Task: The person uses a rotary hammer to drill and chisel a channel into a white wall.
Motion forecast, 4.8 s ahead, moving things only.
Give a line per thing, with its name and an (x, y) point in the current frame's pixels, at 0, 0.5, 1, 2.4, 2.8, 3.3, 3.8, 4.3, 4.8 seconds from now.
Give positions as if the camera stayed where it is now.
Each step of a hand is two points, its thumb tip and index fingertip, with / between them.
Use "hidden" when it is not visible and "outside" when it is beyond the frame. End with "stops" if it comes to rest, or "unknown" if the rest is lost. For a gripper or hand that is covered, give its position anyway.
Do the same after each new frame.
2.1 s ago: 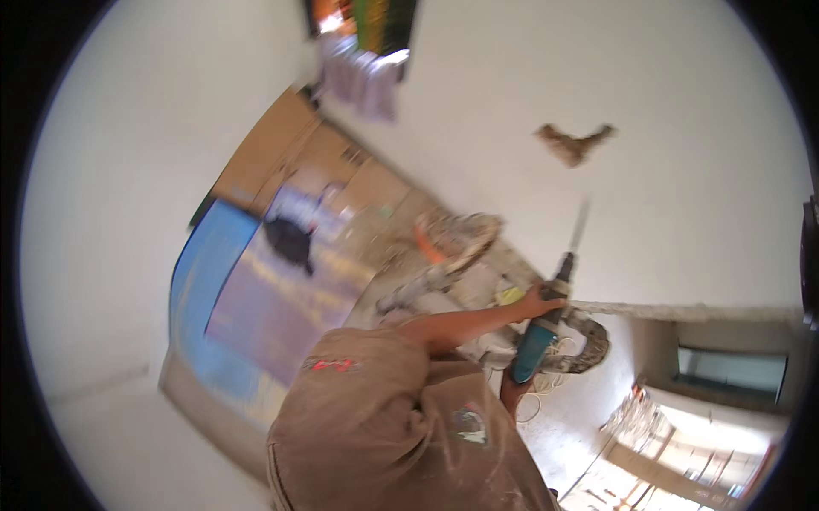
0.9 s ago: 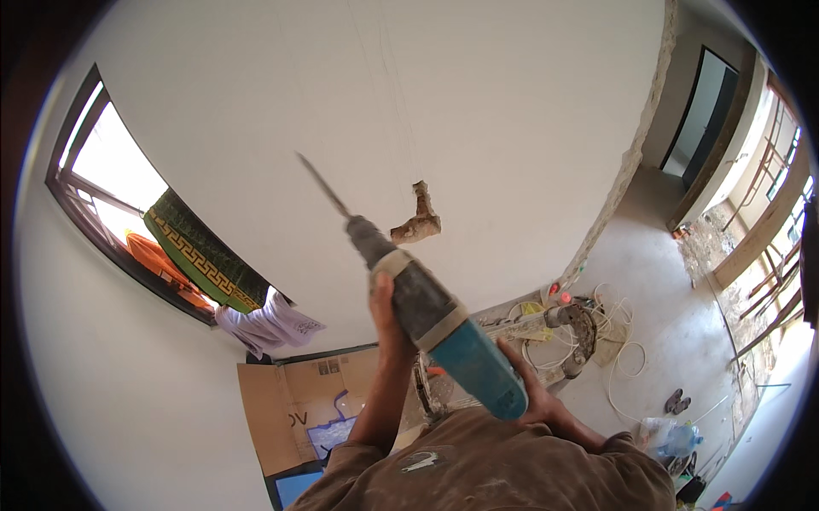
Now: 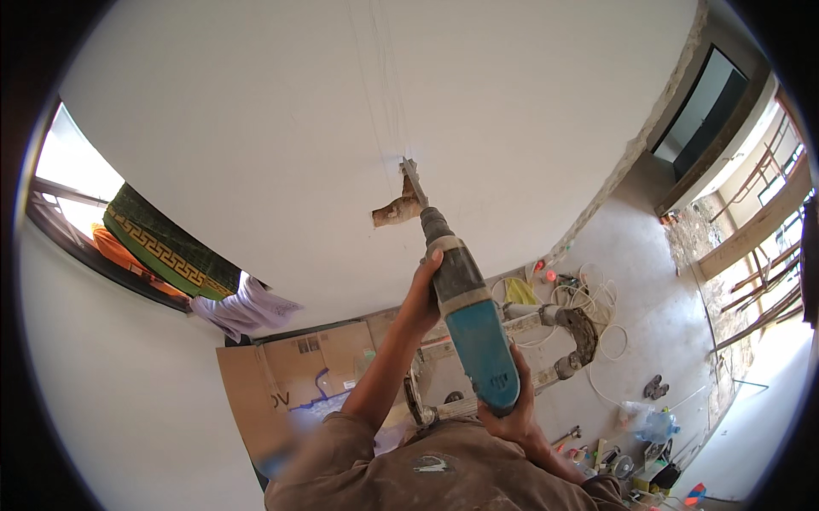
teal rotary hammer with chisel bit: (467, 303) (469, 269) (471, 258) (463, 265) (480, 310) (465, 309) (453, 277) (488, 301) (478, 297)
left hand: (434, 247)/(459, 252) (437, 220)/(458, 230) (439, 210)/(458, 220) (435, 217)/(457, 225) (445, 250)/(465, 255) (426, 244)/(456, 255) (420, 219)/(446, 229) (455, 238)/(476, 247) (441, 232)/(467, 242)
right hand: (485, 403)/(513, 347) (490, 378)/(522, 311) (497, 359)/(518, 297) (487, 367)/(514, 305) (502, 410)/(523, 351) (482, 411)/(510, 351) (480, 386)/(501, 314) (513, 403)/(538, 342) (497, 398)/(526, 336)

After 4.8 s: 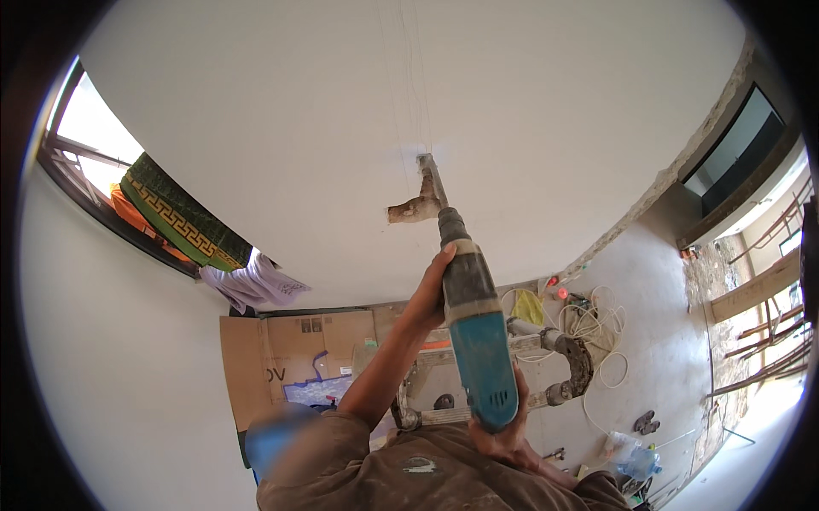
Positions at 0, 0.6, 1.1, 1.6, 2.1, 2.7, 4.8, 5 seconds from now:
teal rotary hammer with chisel bit: (475, 313) (484, 329) (491, 306) (491, 299) (529, 245) (537, 185) (471, 309) (467, 301)
left hand: (448, 242)/(473, 255) (451, 255)/(477, 265) (449, 225)/(481, 240) (450, 215)/(482, 229) (457, 172)/(494, 184) (444, 132)/(491, 135) (435, 229)/(468, 244) (432, 226)/(462, 241)
right hand: (477, 416)/(516, 361) (488, 432)/(524, 375) (494, 429)/(545, 354) (499, 426)/(543, 349) (568, 392)/(590, 317) (605, 305)/(598, 193) (476, 422)/(510, 354) (470, 416)/(508, 351)

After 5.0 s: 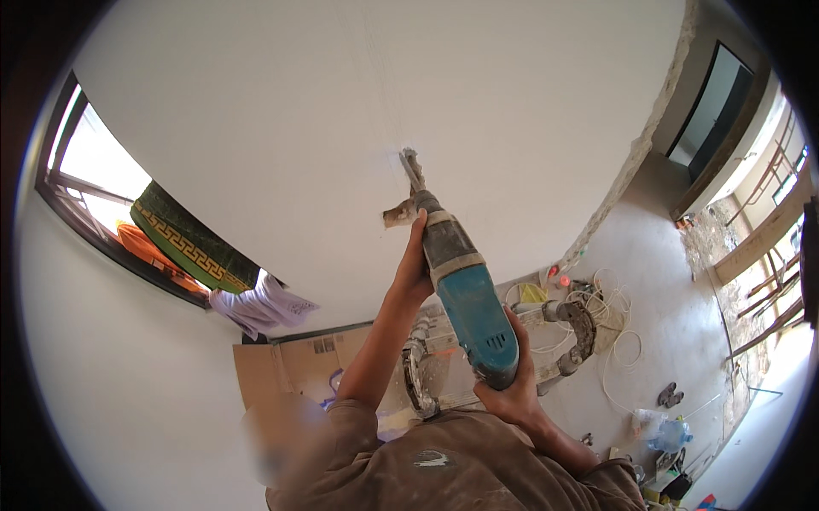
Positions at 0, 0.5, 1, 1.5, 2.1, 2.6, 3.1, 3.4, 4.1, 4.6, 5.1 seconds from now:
teal rotary hammer with chisel bit: (461, 272) (467, 246) (542, 303) (518, 291) (445, 297) (493, 279) (549, 267) (588, 277) (519, 260) (487, 261) (485, 257)
left hand: (421, 213)/(450, 223) (421, 187)/(456, 197) (465, 231)/(519, 235) (457, 281)/(456, 257) (384, 296)/(391, 273) (438, 271)/(445, 253) (481, 229)/(506, 225) (483, 211)/(533, 214) (473, 197)/(496, 227) (453, 200)/(473, 219) (453, 194)/(469, 213)
right hand: (480, 380)/(505, 312) (500, 339)/(516, 262) (585, 379)/(600, 325) (573, 317)/(593, 276) (569, 311)/(575, 295) (570, 313)/(574, 300) (552, 337)/(553, 324) (563, 328)/(568, 309) (588, 386)/(604, 289) (521, 383)/(552, 300) (516, 380)/(555, 292)

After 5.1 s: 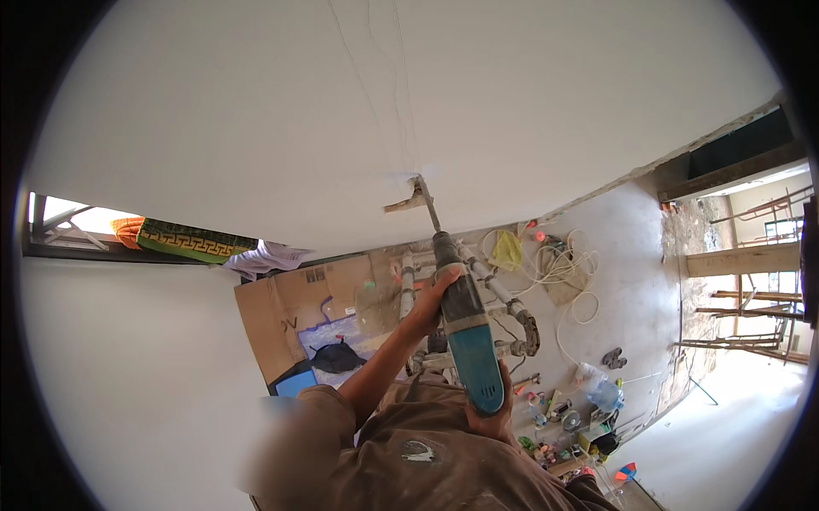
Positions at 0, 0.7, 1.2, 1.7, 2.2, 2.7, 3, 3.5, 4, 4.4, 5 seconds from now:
teal rotary hammer with chisel bit: (467, 324) (467, 297) (459, 323) (455, 329) (454, 305) (468, 329) (468, 326) (470, 328) (474, 327) (467, 331) (469, 333)
left hand: (453, 269)/(463, 271) (450, 245)/(466, 255) (441, 266)/(455, 276) (436, 268)/(457, 274) (436, 249)/(451, 261) (451, 269)/(466, 277) stops
right hand: (471, 401)/(504, 361) (484, 383)/(505, 332) (470, 405)/(498, 360) (456, 409)/(490, 364) (459, 385)/(494, 339) (471, 414)/(502, 368) (469, 409)/(501, 367) (468, 406)/(502, 365) (483, 412)/(511, 364) (474, 415)/(503, 368) (466, 415)/(497, 371)

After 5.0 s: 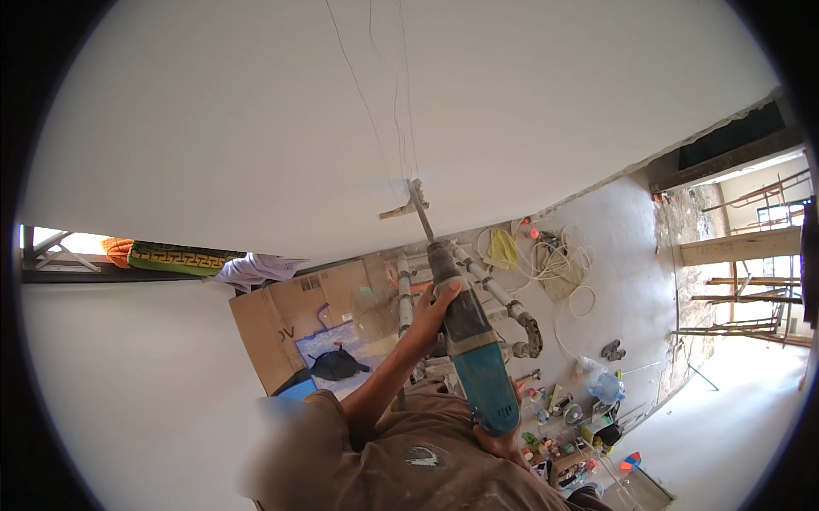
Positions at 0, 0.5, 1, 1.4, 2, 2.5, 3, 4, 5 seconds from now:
teal rotary hammer with chisel bit: (475, 345) (459, 311) (486, 341) (482, 336) (492, 337) (485, 298) (475, 344) (457, 316) (466, 339)
left hand: (452, 282)/(455, 281) (439, 250)/(457, 262) (467, 284)/(480, 289) (460, 274)/(474, 281) (467, 274)/(474, 276) (453, 235)/(472, 246) (450, 284)/(467, 291) (432, 257)/(448, 269) (443, 282)/(455, 285)
right hand: (475, 426)/(504, 380) (470, 400)/(501, 346) (494, 424)/(521, 377) (489, 418)/(519, 371) (497, 419)/(531, 371) (503, 385)/(531, 328) (492, 428)/(519, 381) (470, 406)/(499, 353) (478, 418)/(504, 371)

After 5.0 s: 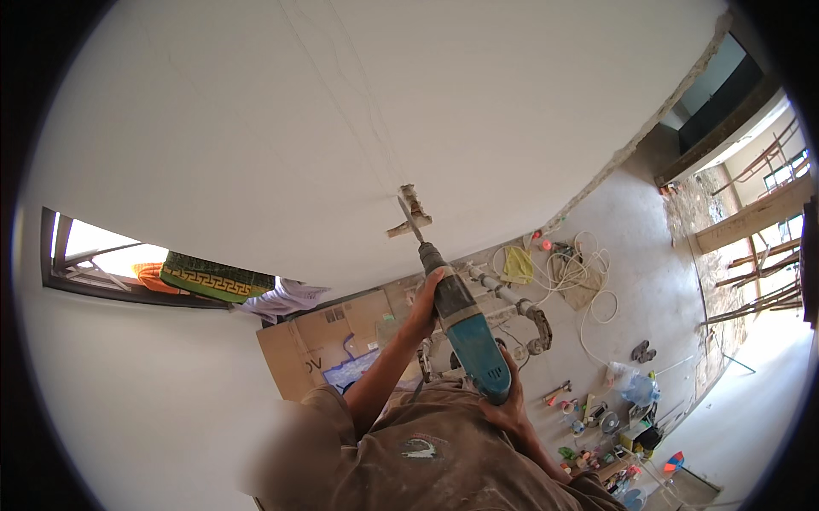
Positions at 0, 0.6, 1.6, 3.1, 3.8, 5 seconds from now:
teal rotary hammer with chisel bit: (465, 321) (455, 302) (470, 299) (471, 310) (475, 284) (504, 331)
left hand: (438, 270)/(452, 276) (432, 258)/(444, 265) (439, 252)/(463, 256) (446, 265)/(468, 271) (443, 238)/(459, 248) (461, 281)/(493, 284)
right hand: (484, 398)/(503, 347) (472, 381)/(493, 327) (497, 384)/(519, 322) (498, 393)/(514, 333) (504, 355)/(515, 303) (530, 411)/(545, 355)

